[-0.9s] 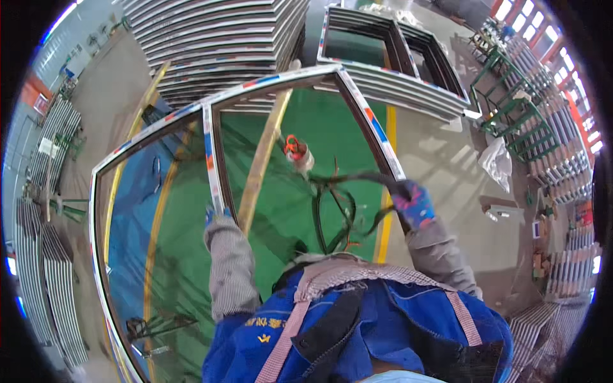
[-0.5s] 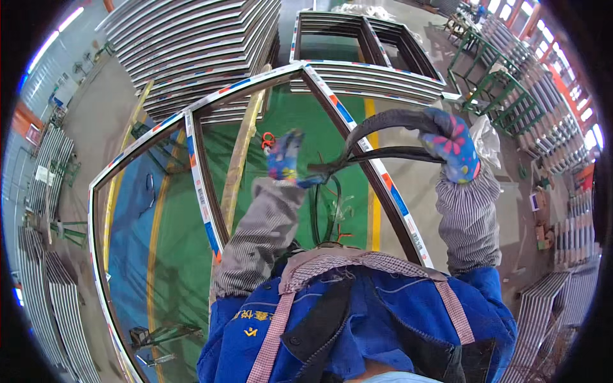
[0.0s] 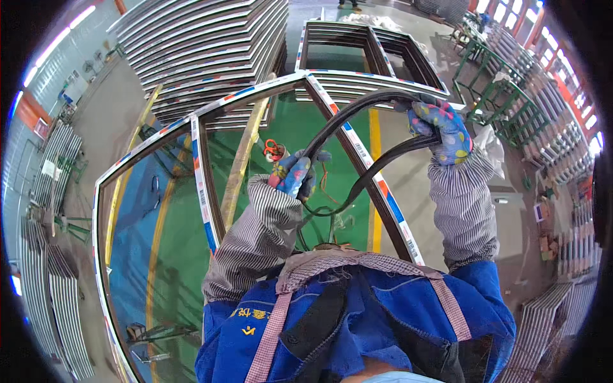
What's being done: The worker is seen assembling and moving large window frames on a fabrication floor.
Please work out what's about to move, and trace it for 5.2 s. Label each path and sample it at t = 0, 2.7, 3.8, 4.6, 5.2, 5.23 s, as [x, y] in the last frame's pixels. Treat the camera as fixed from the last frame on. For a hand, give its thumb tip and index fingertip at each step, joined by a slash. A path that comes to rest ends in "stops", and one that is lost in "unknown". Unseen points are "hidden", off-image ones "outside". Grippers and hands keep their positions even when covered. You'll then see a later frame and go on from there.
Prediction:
black rubber sealing strip: [369, 100] [342, 231] [248, 137] [252, 115] [239, 111] [239, 111]
left hand: [306, 159]/[320, 155] [154, 237]/[153, 227] [192, 142]/[186, 130] [239, 167]/[236, 170] [212, 138]/[208, 146] [211, 140]/[208, 148]
right hand: [417, 107]/[409, 104] [531, 192]/[530, 164] [333, 126]/[328, 122] [323, 99]/[319, 98] [289, 100]/[295, 103] [288, 101]/[294, 104]

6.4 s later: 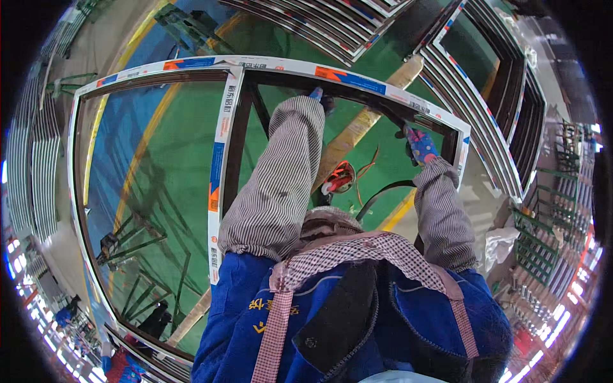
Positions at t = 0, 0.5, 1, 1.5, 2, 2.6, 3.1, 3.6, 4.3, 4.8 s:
black rubber sealing strip: [369, 101] [371, 104] [369, 103] [335, 95] [298, 83] [278, 80] [272, 78] [266, 85] [260, 86] [251, 127]
left hand: [316, 83]/[324, 88] [314, 94]/[321, 97] [313, 95]/[318, 97] [317, 81]/[320, 81] [289, 114]/[274, 103] [268, 110]/[269, 108] [270, 103]/[270, 101] [275, 107]/[275, 105] [256, 109]/[257, 108] [262, 196]/[262, 189]
right hand: [404, 128]/[402, 137] [408, 132]/[403, 139] [404, 131]/[407, 124] [344, 88]/[341, 67] [328, 90]/[329, 65] [306, 85]/[310, 61] [284, 78]/[290, 60] [270, 71]/[270, 57] [270, 104]/[273, 73] [265, 153]/[256, 167]

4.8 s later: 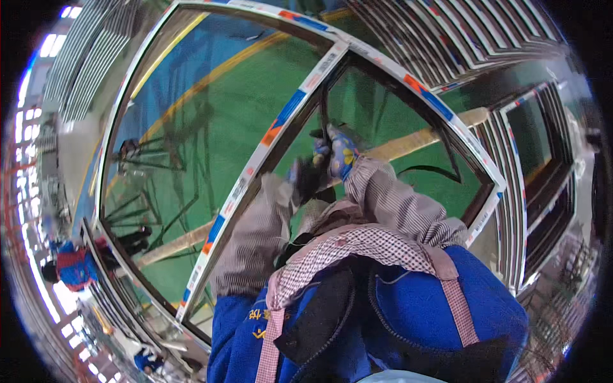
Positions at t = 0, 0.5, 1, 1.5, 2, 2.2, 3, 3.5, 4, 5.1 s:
black rubber sealing strip: [324, 101] [271, 164] [271, 164] [270, 164] [268, 165] [268, 165] [285, 134] [290, 132] [288, 128] [305, 115]
left hand: [303, 166]/[304, 161] [256, 204]/[245, 195] [258, 203]/[250, 196] [262, 203]/[253, 197] [262, 203]/[252, 195] [261, 202]/[250, 194] [274, 145]/[260, 124] [286, 136]/[270, 126] [284, 119]/[273, 113] [291, 117]/[279, 107]
right hand: [329, 125]/[315, 133] [283, 134]/[286, 134] [288, 135]/[286, 130] [284, 134]/[281, 129] [285, 134]/[281, 131] [284, 134]/[280, 129] [295, 131]/[292, 112] [293, 127]/[272, 117] [285, 124]/[276, 118] [323, 126]/[326, 112]

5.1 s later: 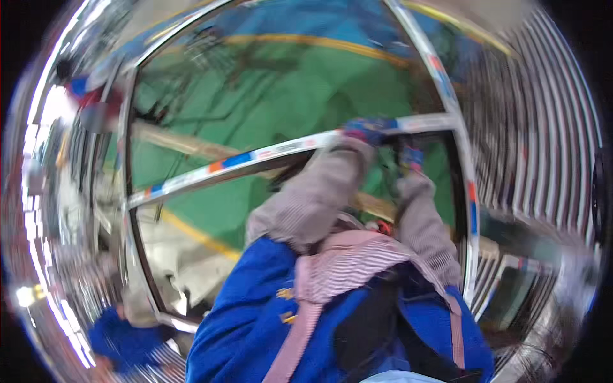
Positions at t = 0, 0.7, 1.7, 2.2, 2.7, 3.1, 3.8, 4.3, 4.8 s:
black rubber sealing strip: [393, 142] [403, 138] [435, 139] [429, 130] [329, 159] [299, 168] [184, 202] [171, 229] [139, 208]
left hand: [383, 133]/[382, 117] [386, 136]/[388, 113] [441, 139]/[436, 123] [430, 128]/[428, 122] [306, 193]/[303, 190] [252, 195]/[253, 198] [176, 203]/[180, 202] [217, 245]/[220, 248] [149, 240]/[152, 237]
right hand: [395, 162]/[406, 155] [402, 140]/[403, 138] [441, 134]/[441, 122] [440, 116]/[439, 114] [416, 165]/[429, 144] [296, 128]/[289, 109] [196, 194]/[198, 189] [139, 229]/[146, 230] [167, 198]/[163, 192]

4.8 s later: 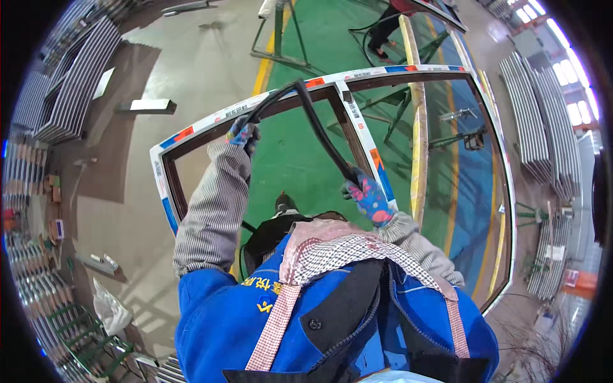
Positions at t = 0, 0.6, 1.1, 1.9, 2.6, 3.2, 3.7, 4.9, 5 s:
black rubber sealing strip: [308, 107] [330, 98] [332, 101] [341, 117] [342, 120] [347, 118] [338, 127] [345, 121] [346, 121]
left hand: [252, 123]/[256, 122] [301, 121]/[302, 132] [300, 117]/[303, 126] [356, 143]/[353, 147] [352, 144]/[340, 151] [352, 147]/[340, 152] [347, 147]/[337, 158] [344, 143]/[340, 138] [347, 144]/[340, 142]
right hand: [347, 188]/[347, 167] [356, 173]/[362, 173] [361, 176]/[359, 153] [368, 171]/[390, 153] [358, 149]/[370, 136] [359, 144]/[374, 128] [357, 162]/[373, 142] [355, 147]/[371, 139] [355, 147]/[372, 139]

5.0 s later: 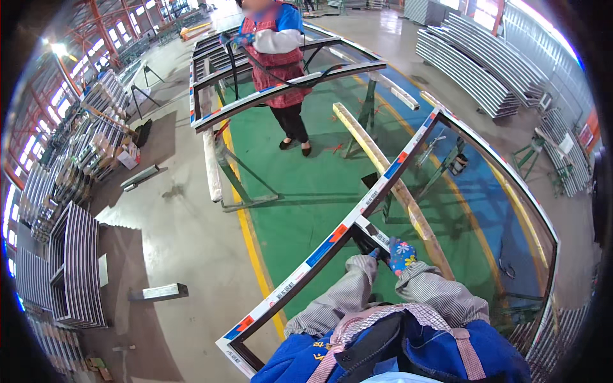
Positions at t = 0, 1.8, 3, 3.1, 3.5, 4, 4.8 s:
black rubber sealing strip: [364, 240] [354, 238] [352, 234] [350, 235] [357, 232] [354, 231] [315, 291]
left hand: [376, 259]/[368, 259] [348, 258]/[339, 255] [346, 245]/[343, 243] [350, 245]/[345, 242] [353, 244]/[346, 242] [350, 240]/[344, 240] [304, 325]/[302, 321]
right hand: [384, 257]/[393, 242] [372, 246]/[378, 232] [361, 232]/[368, 220] [363, 230]/[370, 219] [365, 229]/[371, 216] [363, 229]/[371, 217] [322, 274]/[315, 280]

